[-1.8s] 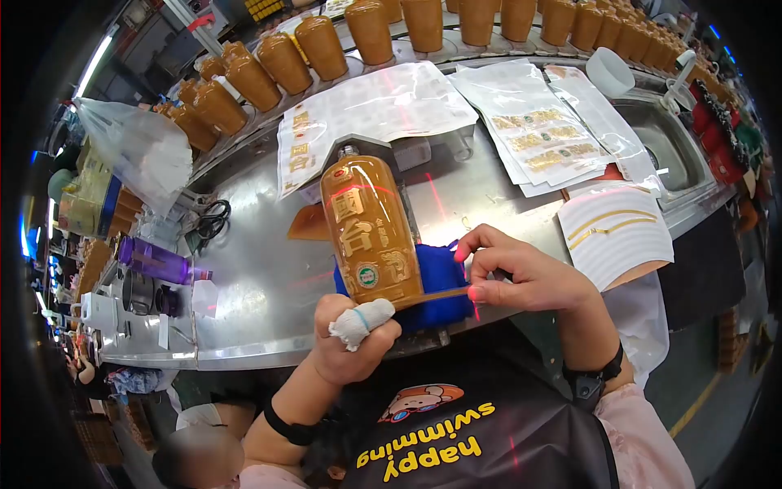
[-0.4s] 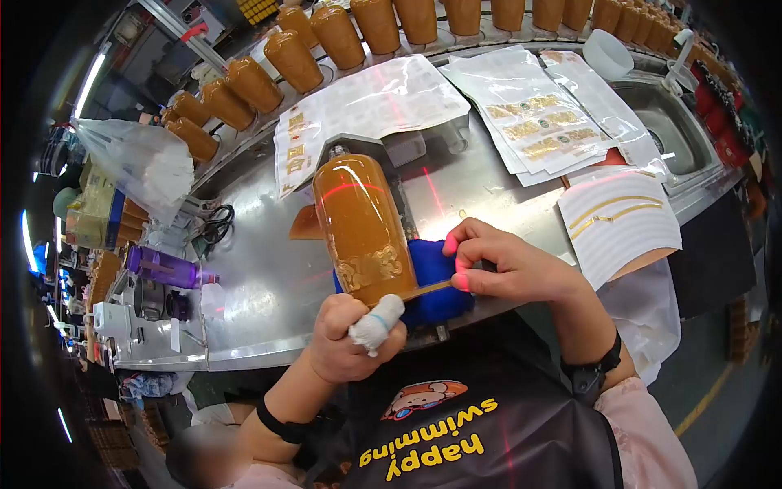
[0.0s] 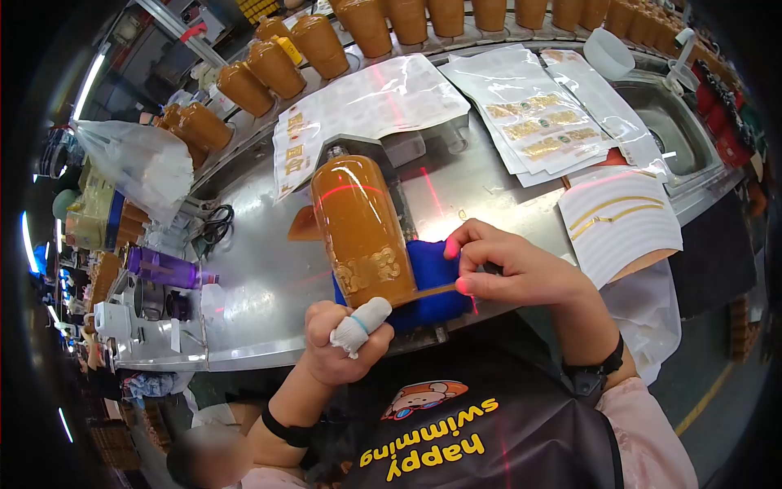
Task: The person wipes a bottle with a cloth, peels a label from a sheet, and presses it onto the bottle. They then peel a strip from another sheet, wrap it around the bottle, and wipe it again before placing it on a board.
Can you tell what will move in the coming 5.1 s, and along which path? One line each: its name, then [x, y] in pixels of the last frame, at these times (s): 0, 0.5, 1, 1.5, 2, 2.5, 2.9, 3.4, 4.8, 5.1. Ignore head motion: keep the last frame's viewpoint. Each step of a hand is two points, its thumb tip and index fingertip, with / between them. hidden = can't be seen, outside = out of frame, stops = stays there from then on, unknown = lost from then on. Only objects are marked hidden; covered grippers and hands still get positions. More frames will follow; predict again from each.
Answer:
thin gold strip: [423, 293] [409, 297] [422, 291] [409, 297] [414, 294] [401, 301] [391, 306] [396, 305] [387, 305] [402, 299]
left hand: [373, 329]/[389, 332] [373, 333]/[381, 327] [388, 324]/[407, 324] [378, 329]/[389, 328] [390, 325]/[398, 326] [400, 311]/[421, 302] [369, 311]/[340, 271] [381, 293]/[346, 259] [364, 318]/[331, 291] [390, 331]/[396, 330]
right hand: [459, 293]/[469, 286] [448, 293]/[463, 288] [445, 292]/[456, 283] [437, 294]/[445, 284] [431, 297]/[438, 284] [440, 290]/[447, 277] [416, 313]/[427, 294] [416, 311]/[427, 292] [415, 310]/[425, 294] [424, 305]/[422, 284]

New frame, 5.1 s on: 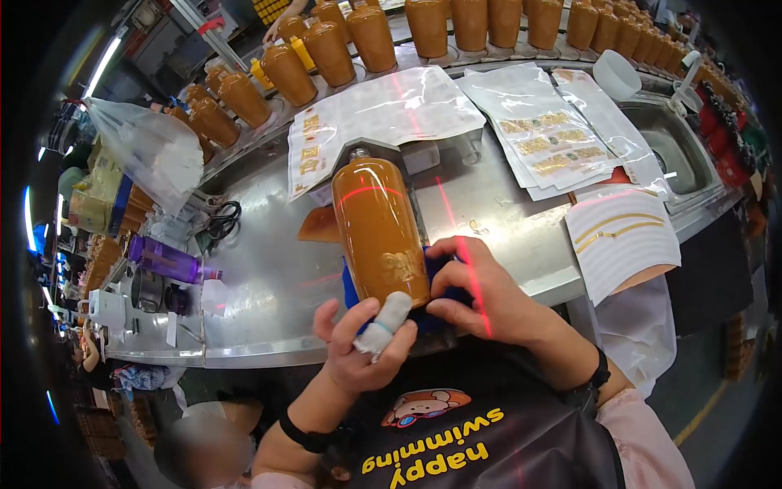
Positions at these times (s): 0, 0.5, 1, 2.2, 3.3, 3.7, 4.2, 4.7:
brown ceramic bottle: [380, 230] [374, 237] [363, 241] [363, 229] [367, 247] [366, 248] [363, 257] [371, 249]
thin gold strip: [417, 302] [392, 308] [386, 311] [397, 306] hidden hidden hidden hidden
small gold-lettered decal: hidden hidden hidden hidden [561, 75] [562, 75] [555, 73] [544, 50]
left hand: [403, 334]/[410, 332] [377, 326]/[357, 294] [407, 309]/[357, 261] [413, 309]/[376, 249] [375, 326]/[341, 293] [368, 330]/[330, 299] [366, 331]/[331, 297] [372, 325]/[334, 291]
right hand: [437, 308]/[437, 288] [432, 276]/[433, 256] [423, 281]/[426, 261] [423, 286]/[425, 266] [572, 87]/[562, 81] [564, 76]/[560, 71] [556, 81]/[561, 73] [546, 54]/[553, 51]

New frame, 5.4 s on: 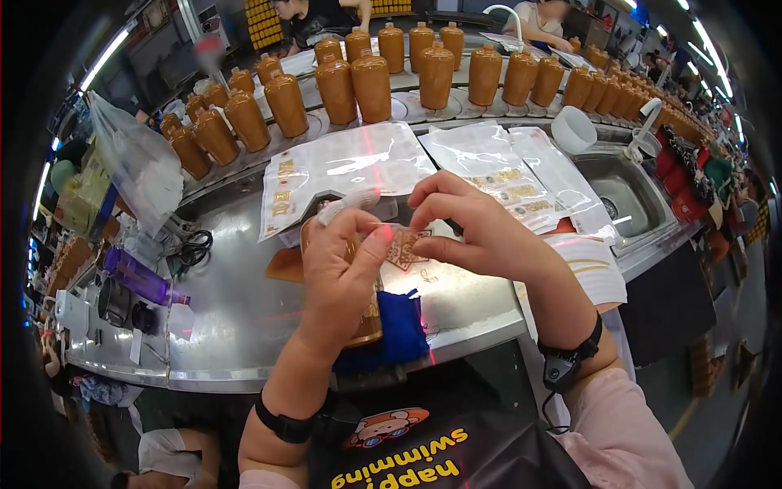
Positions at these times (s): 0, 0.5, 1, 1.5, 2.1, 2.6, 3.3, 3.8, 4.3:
dark green scraper: hidden [465, 232] [485, 243] [503, 253] hidden hidden [505, 290] hidden hidden
small gold-lettered decal: [404, 248] [419, 252] [454, 254] [473, 271] [468, 278] [458, 279] [466, 263] [492, 242] [582, 209]
left hand: [387, 238]/[381, 235] [395, 250]/[390, 241] [433, 261]/[431, 235] [445, 273]/[452, 265] [440, 278]/[437, 271] [426, 267]/[419, 267] [448, 285]/[457, 263] [423, 268]/[422, 271] [416, 264]/[416, 262]
right hand: [419, 250]/[427, 237] [431, 251]/[439, 247] [468, 254]/[475, 251] [477, 272]/[478, 269] [481, 271]/[475, 273] [478, 261]/[471, 267] [476, 256]/[465, 262] [512, 237]/[517, 245] [592, 201]/[597, 203]

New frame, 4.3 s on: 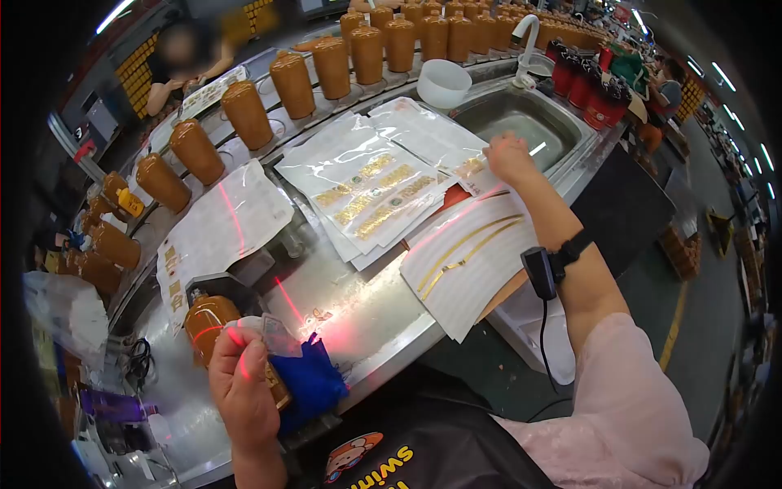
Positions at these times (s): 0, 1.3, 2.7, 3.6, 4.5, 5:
brown ceramic bottle: [224, 336] [224, 336] [224, 368] [231, 360] stops
dark green scraper: hidden hidden hidden [223, 334] [223, 340] [249, 360]
small gold-lettered decal: [474, 165] [392, 139] [220, 373] [215, 360] [209, 354] [214, 350]
left hand: [255, 346]/[256, 342] [231, 387]/[224, 378] [224, 398]/[184, 349] [199, 350]/[189, 321] [197, 355]/[191, 326] [200, 361]/[188, 326]
right hand: [482, 152]/[489, 151] [387, 139]/[395, 134] [214, 353]/[212, 340] [236, 370]/[197, 341] [234, 377]/[196, 347] [237, 347]/[234, 327]

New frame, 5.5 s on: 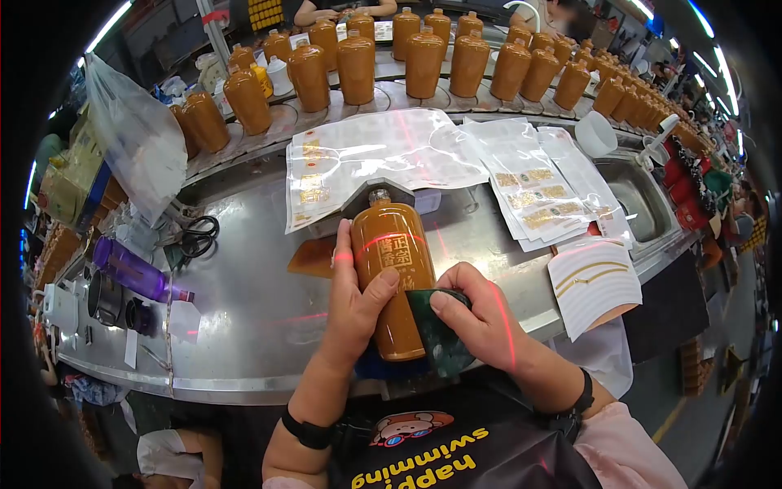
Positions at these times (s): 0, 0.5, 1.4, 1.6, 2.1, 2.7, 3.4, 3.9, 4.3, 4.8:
dark green scraper: [440, 328] [439, 329] [447, 326] [464, 264] [458, 248] [451, 228] [416, 309] [455, 254] [413, 254] hidden
small gold-lettered decal: [396, 257] [398, 257] [396, 259] [398, 261] [396, 260] [396, 255] [402, 255] [399, 254] [399, 254] [391, 216]
left hand: [392, 269]/[351, 223] [394, 268]/[353, 224] [396, 273]/[349, 224] [398, 274]/[352, 225] [390, 264]/[352, 221] [435, 355]/[420, 289] [418, 355]/[366, 296] [409, 257]/[409, 208] [329, 242]/[328, 213] [362, 192]/[386, 211]
right hand: [434, 299]/[440, 295] [437, 299]/[442, 296] [440, 295]/[435, 286] [456, 254]/[455, 231] [442, 263]/[406, 233] [448, 243]/[435, 221] [426, 327]/[421, 309] [452, 268]/[450, 250] [412, 253]/[407, 238] [447, 109]/[428, 89]

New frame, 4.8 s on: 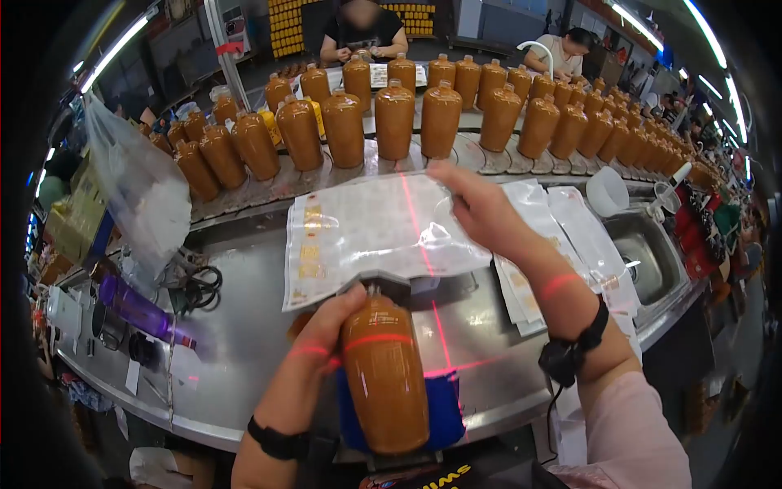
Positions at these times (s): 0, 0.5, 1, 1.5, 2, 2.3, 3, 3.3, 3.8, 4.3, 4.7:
brown ceramic bottle: [385, 373] [333, 465] outside outside hidden hidden hidden hidden hidden hidden hidden
brown ceramic bottle: hidden hidden hidden [525, 174] [477, 229] [406, 397] [393, 378] stops
dark green scraper: hidden hidden hidden hidden [582, 253] [466, 389] [436, 360] [450, 354] hidden hidden hidden
left hand: [358, 286]/[383, 300] [291, 484]/[258, 455] outside outside outside outside/[302, 466] [403, 440]/[355, 391] [404, 444]/[352, 378] [419, 441]/[361, 371] [371, 445]/[347, 376] [378, 441]/[353, 376]
right hand: [452, 194]/[432, 173] [420, 101]/[427, 92] [478, 130]/[483, 113] [547, 145]/[553, 118] [507, 171]/[499, 133] [419, 315]/[399, 316] [419, 301]/[389, 305] [435, 326]/[417, 314] [469, 382]/[454, 345] [400, 215]/[382, 211] [317, 199]/[323, 191]

